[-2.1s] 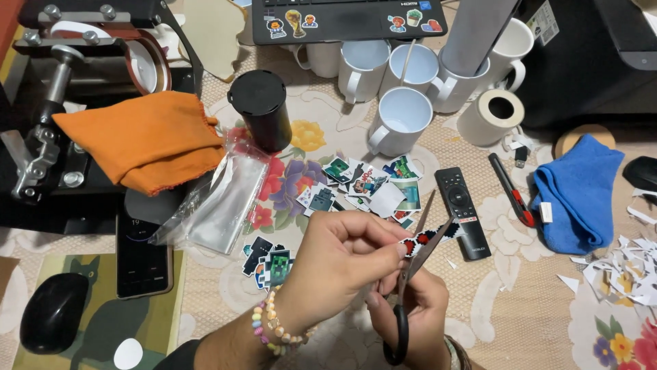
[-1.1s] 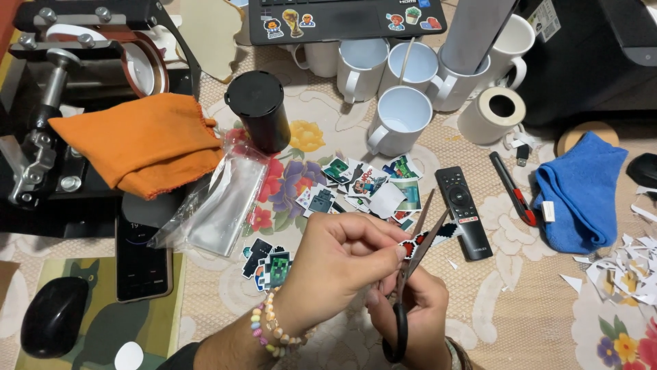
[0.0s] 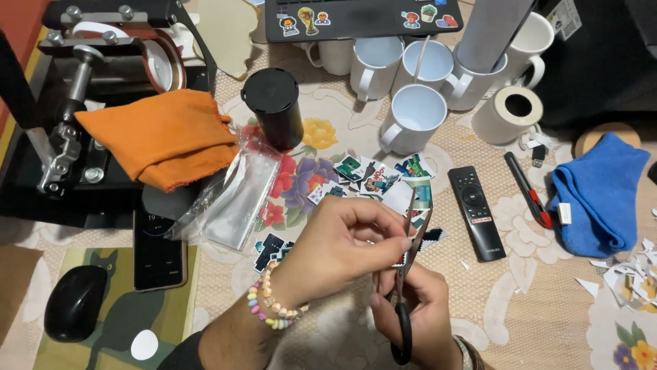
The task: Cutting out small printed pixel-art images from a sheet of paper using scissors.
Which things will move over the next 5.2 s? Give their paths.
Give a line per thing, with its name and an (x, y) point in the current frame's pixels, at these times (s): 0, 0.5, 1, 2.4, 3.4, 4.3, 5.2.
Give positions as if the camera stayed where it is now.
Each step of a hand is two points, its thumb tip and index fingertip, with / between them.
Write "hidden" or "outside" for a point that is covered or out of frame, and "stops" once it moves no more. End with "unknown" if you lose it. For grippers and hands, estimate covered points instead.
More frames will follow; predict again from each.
black-handled scissors: (401, 275) (402, 275) (404, 275) (416, 277) (416, 275) (482, 268) (408, 272)
pixel hearts cutout: (413, 245) (413, 243) (415, 244) (416, 242) (419, 239) (425, 234) (408, 242)
left hand: (412, 244)/(400, 252) (405, 248)/(397, 255) (408, 249)/(399, 259) (410, 252)/(401, 259) (417, 247)/(404, 257) (421, 236)/(420, 231) (404, 247)/(398, 249)
right hand: (368, 294)/(391, 301) (370, 293)/(392, 300) (372, 293)/(393, 298) (382, 286)/(397, 295) (383, 280)/(401, 292) (464, 283)/(454, 266) (374, 286)/(391, 294)

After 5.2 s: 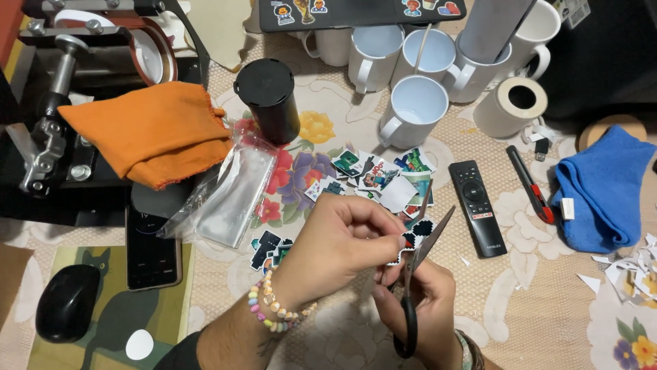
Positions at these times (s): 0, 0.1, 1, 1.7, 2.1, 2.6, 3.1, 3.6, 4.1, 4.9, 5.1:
black-handled scissors: (410, 270) (444, 263) (406, 272) (406, 272) (405, 270) (404, 270) (396, 273) (396, 274) (398, 271) (405, 270) (408, 273)
pixel hearts cutout: (410, 241) (408, 233) (409, 244) (407, 245) (405, 248) (405, 250) (388, 259) (389, 264) (390, 263) (402, 257) (405, 256)
left hand: (406, 245)/(399, 248) (400, 236)/(397, 235) (403, 249)/(398, 254) (392, 257)/(396, 257) (396, 253)/(398, 255) (397, 252)/(395, 254) (386, 246)/(390, 249) (387, 251)/(389, 253) (389, 247)/(396, 248) (394, 241)/(395, 249) (397, 246)/(397, 256)
right hand: (374, 285)/(391, 292) (406, 278)/(407, 284) (370, 287)/(389, 290) (373, 284)/(392, 297) (371, 285)/(388, 294) (372, 286)/(389, 294) (366, 288)/(382, 293) (365, 288)/(379, 293) (371, 288)/(382, 293) (376, 285)/(389, 291) (375, 283)/(390, 290)

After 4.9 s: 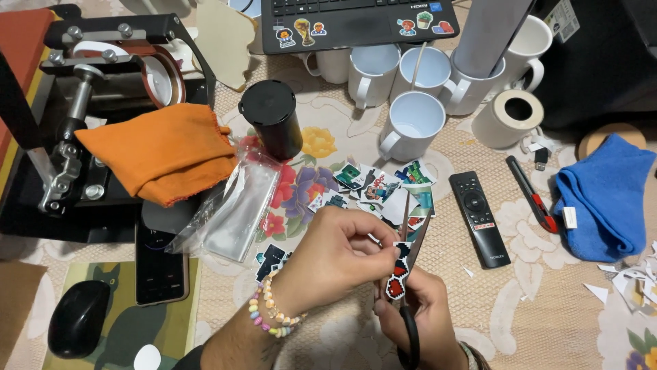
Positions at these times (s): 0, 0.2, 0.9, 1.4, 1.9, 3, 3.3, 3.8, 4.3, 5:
black-handled scissors: (404, 282) (408, 285) (406, 280) (408, 282) (438, 274) (404, 285) (403, 284) (402, 285) (432, 281) (464, 261)
pixel hearts cutout: (399, 269) (402, 269) (409, 267) (413, 269) (403, 267) (399, 255) (399, 254) (397, 254) (395, 256) (418, 245)
left hand: (392, 253)/(393, 261) (394, 258)/(394, 269) (396, 263)/(395, 272) (403, 260)/(399, 265) (409, 249)/(406, 250) (404, 249)/(399, 258) (401, 252)/(401, 258) (399, 252)/(399, 259) (396, 255)/(398, 261) (432, 257)/(421, 275)
right hand: (375, 297)/(389, 303) (375, 296)/(390, 302) (374, 290)/(393, 302) (376, 291)/(396, 302) (403, 281)/(407, 288) (371, 298)/(389, 305) (373, 297)/(388, 305) (375, 296)/(388, 307) (394, 288)/(400, 292) (429, 265)/(425, 270)

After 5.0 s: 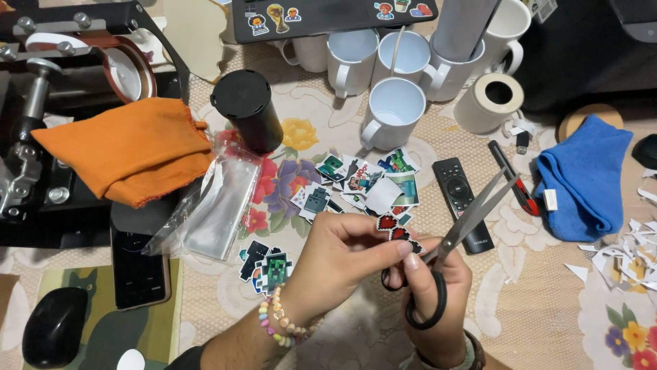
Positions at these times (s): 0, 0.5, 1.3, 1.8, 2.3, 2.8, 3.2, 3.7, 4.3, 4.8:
black-handled scissors: (445, 248) (395, 276) (392, 275) (391, 277) (431, 252) (424, 251) (433, 253) (391, 265) (387, 268) (386, 267)
pixel hearts cutout: (398, 234) (381, 224) (379, 223) (377, 223) (391, 240) (389, 241) (406, 240) (374, 247) stops
left hand: (411, 246)/(400, 264) (392, 237)/(363, 258) (389, 237)/(357, 252) (387, 238)/(353, 252) (402, 251)/(381, 269) (392, 234)/(392, 231) (399, 234)/(407, 228) (378, 234)/(381, 237) (369, 253)/(365, 258) (367, 253)/(366, 257)
right hand: (410, 254)/(407, 259) (359, 287)/(378, 293) (358, 286)/(377, 293) (359, 284)/(379, 296) (398, 261)/(399, 261) (391, 260)/(394, 271) (401, 262)/(404, 267) (354, 285)/(371, 290) stops

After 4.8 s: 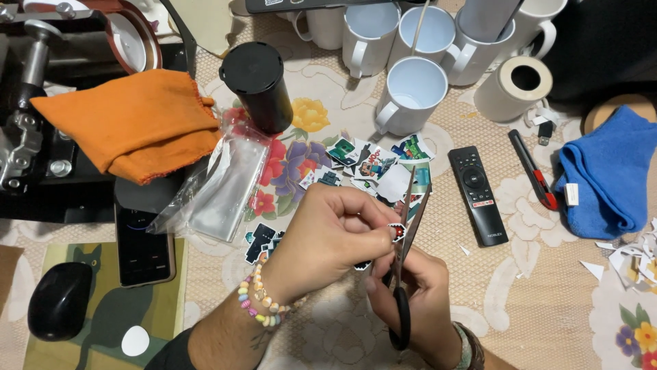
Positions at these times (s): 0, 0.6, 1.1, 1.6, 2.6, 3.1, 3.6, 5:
black-handled scissors: (399, 259) (398, 260) (445, 240) (399, 254) (278, 242) (251, 232) (248, 235) (280, 298)
pixel hearts cutout: (393, 236) (393, 236) (399, 239) (269, 260) (271, 248) (271, 242) stops
left hand: (382, 243)/(381, 248) (387, 241)/(384, 243) (391, 234)/(391, 241) (263, 265)/(254, 272) (304, 274)/(277, 249) (277, 242)/(252, 246) (269, 232)/(246, 253) (277, 263)/(290, 299)
right hand: (363, 277)/(383, 286) (367, 275)/(382, 286) (410, 250)/(410, 254) (374, 269)/(375, 269) (307, 289)/(318, 272) (304, 283)/(312, 280) (397, 268)/(397, 256) (428, 254)/(431, 239)

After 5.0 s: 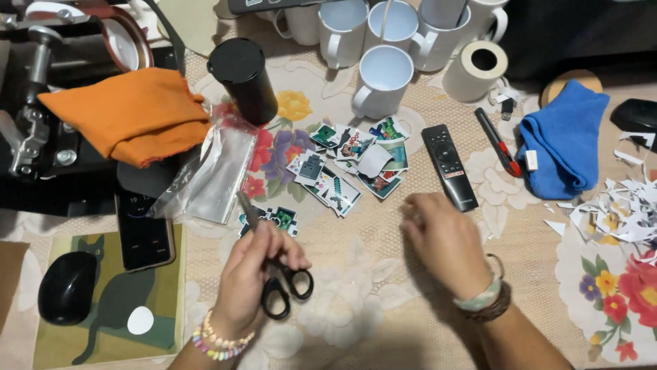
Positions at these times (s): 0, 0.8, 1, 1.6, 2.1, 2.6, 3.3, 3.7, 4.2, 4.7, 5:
black-handled scissors: (268, 257) (311, 260) (339, 261) (364, 251) (398, 224) (399, 224) (403, 220) (407, 220) (481, 197) (477, 159) (479, 169)
pixel sword paper piece: (337, 192) (337, 192) (337, 192) (337, 192) (347, 192) (354, 195) (364, 223) (362, 223) (400, 191) (412, 191) (400, 171)
left hand: (264, 226)/(277, 258) (303, 230)/(326, 263) (336, 228)/(371, 245) (351, 218)/(374, 233) (342, 216)/(342, 192) (344, 224)/(362, 199) (376, 260)/(380, 238) (377, 234)/(378, 230) (399, 203)/(391, 208) (412, 194)/(387, 210) (401, 176)/(388, 196)
right hand: (404, 220)/(405, 206) (491, 207)/(499, 176) (369, 309)/(348, 250) (369, 290)/(354, 253) (382, 241)/(390, 217) (381, 236)/(392, 223) (381, 235)/(393, 225) (382, 236)/(396, 223) (431, 210)/(463, 191) (423, 166)/(453, 134) (419, 189)/(458, 165)

